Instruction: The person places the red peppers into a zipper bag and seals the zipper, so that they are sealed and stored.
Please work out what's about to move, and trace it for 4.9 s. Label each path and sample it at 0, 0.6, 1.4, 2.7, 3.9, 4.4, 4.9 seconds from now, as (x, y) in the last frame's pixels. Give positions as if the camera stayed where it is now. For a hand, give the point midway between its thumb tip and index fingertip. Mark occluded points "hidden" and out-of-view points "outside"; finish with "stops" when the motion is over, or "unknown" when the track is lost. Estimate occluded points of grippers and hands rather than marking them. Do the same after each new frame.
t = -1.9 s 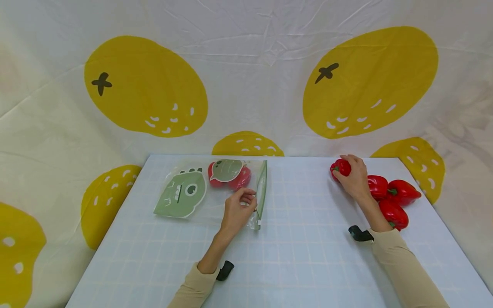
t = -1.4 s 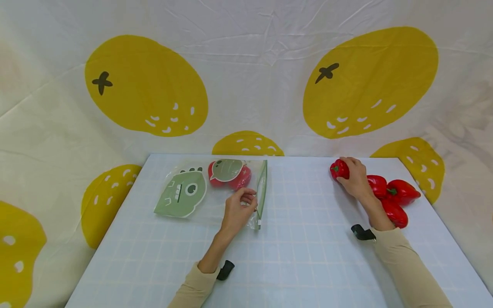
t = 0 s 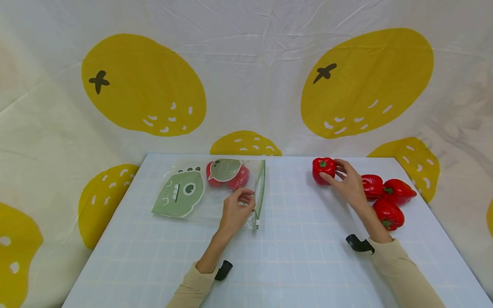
red bell pepper: (324, 170) (310, 174) (288, 178) (262, 182) (256, 180) (250, 179) (248, 179)
red bell pepper: (216, 173) (216, 173) (216, 173) (216, 173) (213, 172) (209, 171) (206, 171)
red bell pepper: (237, 176) (237, 176) (237, 176) (237, 176) (233, 176) (228, 175) (224, 175)
right hand: (330, 167) (317, 171) (294, 173) (267, 178) (264, 175) (261, 176) (259, 177)

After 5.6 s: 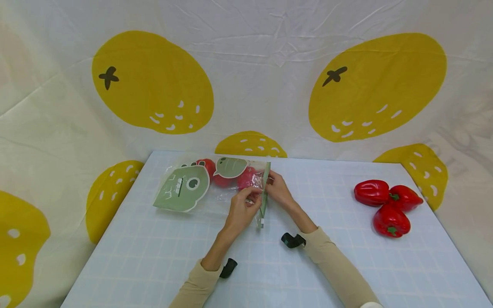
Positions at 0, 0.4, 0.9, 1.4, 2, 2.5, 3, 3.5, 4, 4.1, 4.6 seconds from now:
right hand: (259, 178) (256, 179) (263, 180) (272, 181) (289, 181) (302, 179) (320, 177) (343, 178) (362, 183) (364, 185) (370, 192)

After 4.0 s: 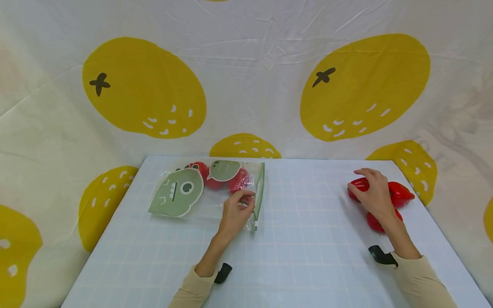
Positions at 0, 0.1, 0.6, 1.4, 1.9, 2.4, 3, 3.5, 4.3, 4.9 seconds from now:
red bell pepper: (364, 189) (364, 189) (364, 189) (364, 188) (359, 186) (349, 186) (332, 186) (318, 186) (292, 184) (268, 187)
right hand: (355, 181) (357, 182) (363, 189) (368, 190) (363, 186) (354, 186) (337, 185) (323, 184) (295, 183) (272, 186)

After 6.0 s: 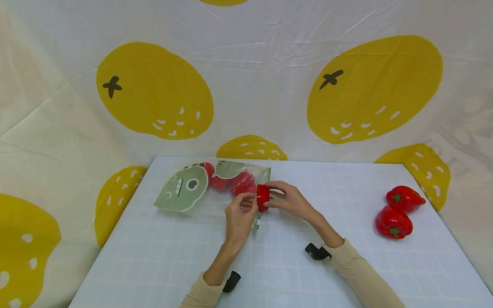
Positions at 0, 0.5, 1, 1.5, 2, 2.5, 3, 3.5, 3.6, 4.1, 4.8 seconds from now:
red bell pepper: (259, 197) (252, 196) (247, 195) (241, 195) (236, 195) stops
right hand: (264, 197) (262, 196) (259, 197) (257, 196) (254, 195) (256, 198) (267, 196) (276, 195) (278, 194) (291, 194) (312, 192)

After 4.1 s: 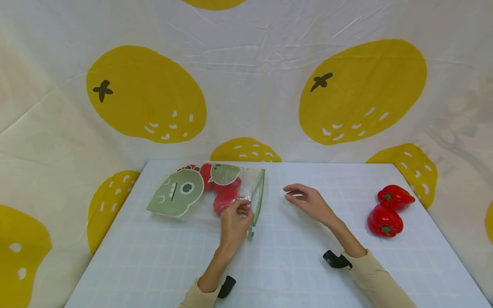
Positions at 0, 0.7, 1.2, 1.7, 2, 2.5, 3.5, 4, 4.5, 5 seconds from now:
red bell pepper: (384, 221) (384, 221) (384, 221) (384, 221) (384, 221) (384, 221) (386, 220) (385, 218) (378, 215) (363, 208)
left hand: (252, 209) (251, 203) (252, 202) stops
right hand: (285, 195) (306, 193) (325, 192) (347, 196) (361, 198) (377, 203) (383, 219) (387, 215) (384, 210) (372, 204)

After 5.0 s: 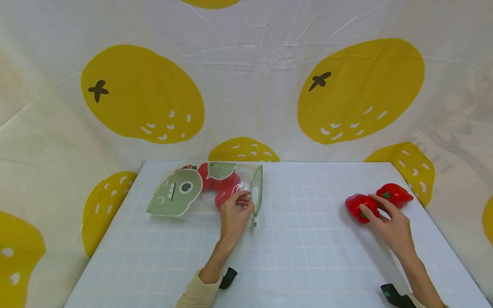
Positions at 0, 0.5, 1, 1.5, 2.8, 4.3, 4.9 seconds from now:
red bell pepper: (228, 199) (228, 199) (228, 199) (228, 199) (228, 199) (218, 202) (213, 202)
red bell pepper: (362, 208) (345, 201) (328, 196) (309, 192) (266, 189) (247, 195) (240, 196)
right hand: (370, 203) (353, 196) (335, 191) (315, 187) (268, 184) (253, 191) (251, 193)

